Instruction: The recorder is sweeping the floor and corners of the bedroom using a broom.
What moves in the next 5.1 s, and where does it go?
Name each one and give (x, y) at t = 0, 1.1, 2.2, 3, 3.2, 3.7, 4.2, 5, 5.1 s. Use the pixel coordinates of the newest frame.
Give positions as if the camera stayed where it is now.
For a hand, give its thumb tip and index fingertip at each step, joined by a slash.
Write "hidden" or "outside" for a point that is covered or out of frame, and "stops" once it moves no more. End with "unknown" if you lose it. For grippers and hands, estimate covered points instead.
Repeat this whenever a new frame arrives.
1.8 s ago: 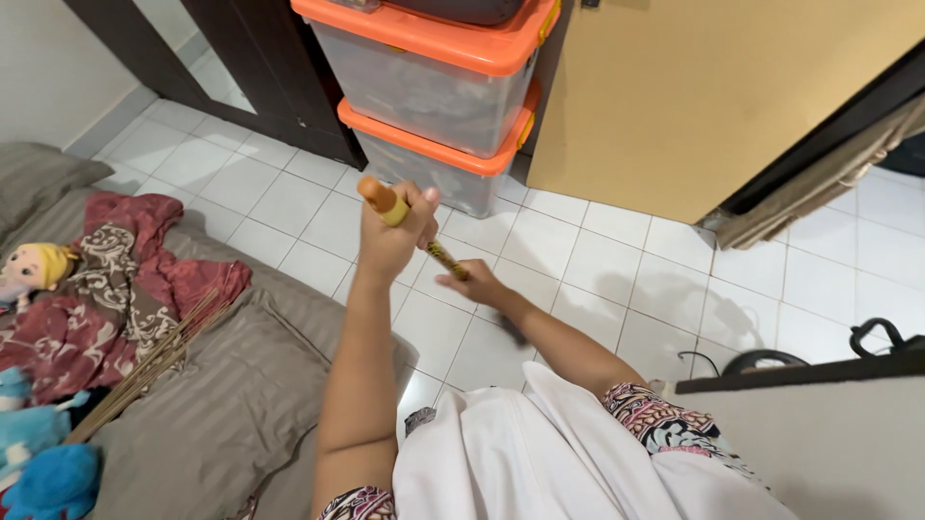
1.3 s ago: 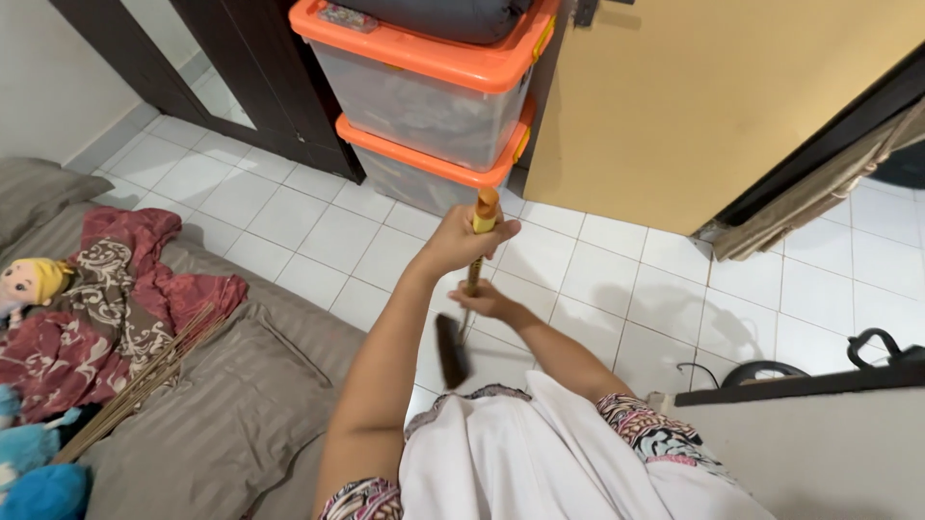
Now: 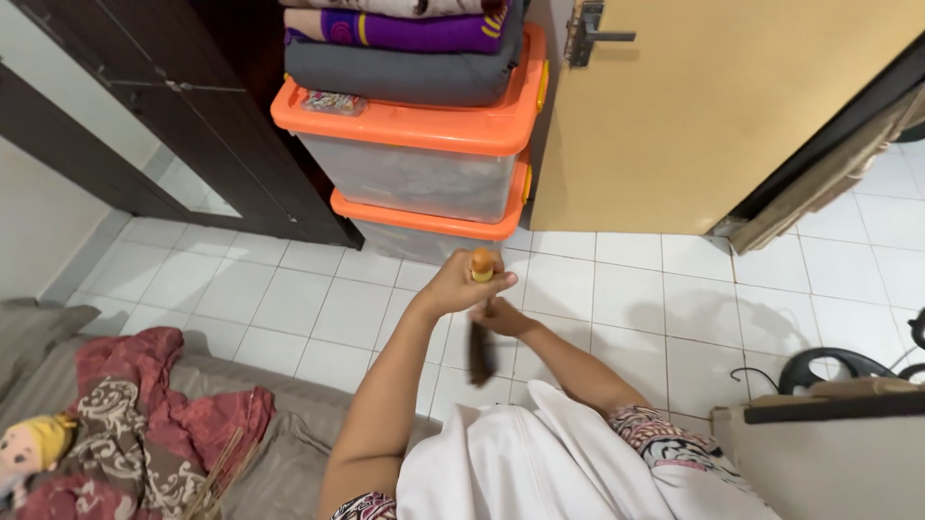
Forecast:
broom with yellow-orange handle and dark bristles: (483, 306) (471, 216) (490, 193) (558, 133) (560, 137) (591, 176) (488, 184) (538, 252) (524, 247)
left hand: (512, 278)/(497, 282) (512, 163)/(497, 169) (550, 123)/(533, 132) (574, 55)/(557, 71) (633, 50)/(616, 62) (593, 128)/(579, 139) (512, 78)/(496, 99) (507, 223)/(497, 236) (484, 209)/(474, 226)
right hand: (470, 316)/(471, 307) (459, 239)/(465, 237) (467, 225)/(468, 223) (541, 160)/(547, 164) (534, 162)/(544, 171) (583, 200)/(586, 202) (467, 217)/(483, 221) (534, 266)/(541, 266) (516, 260)/(525, 263)

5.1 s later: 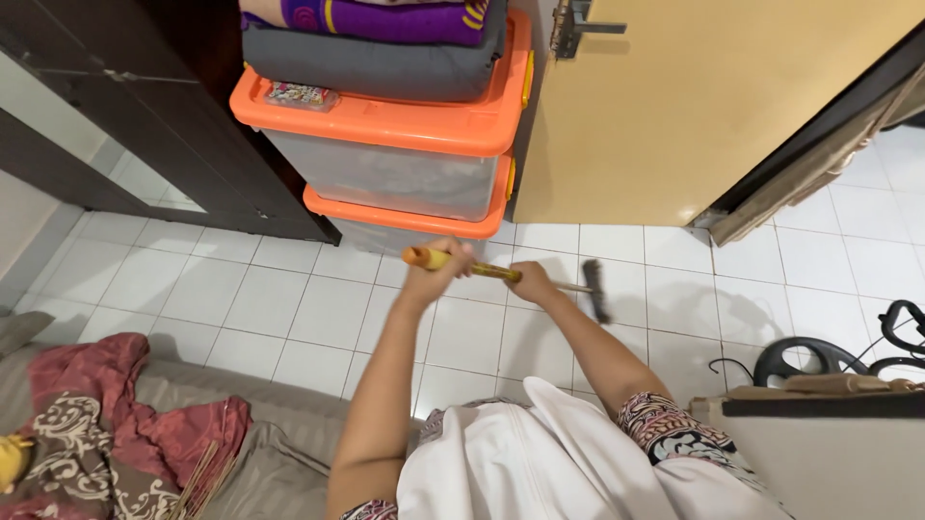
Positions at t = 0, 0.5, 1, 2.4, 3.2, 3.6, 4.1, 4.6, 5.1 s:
broom with yellow-orange handle and dark bristles: (512, 276) (486, 327) (574, 337) (610, 293) (601, 227) (591, 174) (597, 130) (646, 124) (600, 104)
left hand: (469, 248)/(458, 267) (579, 310)/(556, 306) (591, 331)/(577, 344) (615, 275)/(602, 287) (667, 178)/(646, 185) (579, 116)/(572, 127) (691, 52)/(668, 63) (666, 65)/(655, 74) (688, 33)/(670, 40)
right hand: (503, 280)/(513, 283) (456, 331)/(462, 328) (552, 333)/(551, 326) (585, 291)/(585, 285) (574, 241)/(578, 248) (577, 193)/(577, 188) (561, 153)/(560, 158) (625, 153)/(626, 149) (564, 128)/(562, 130)

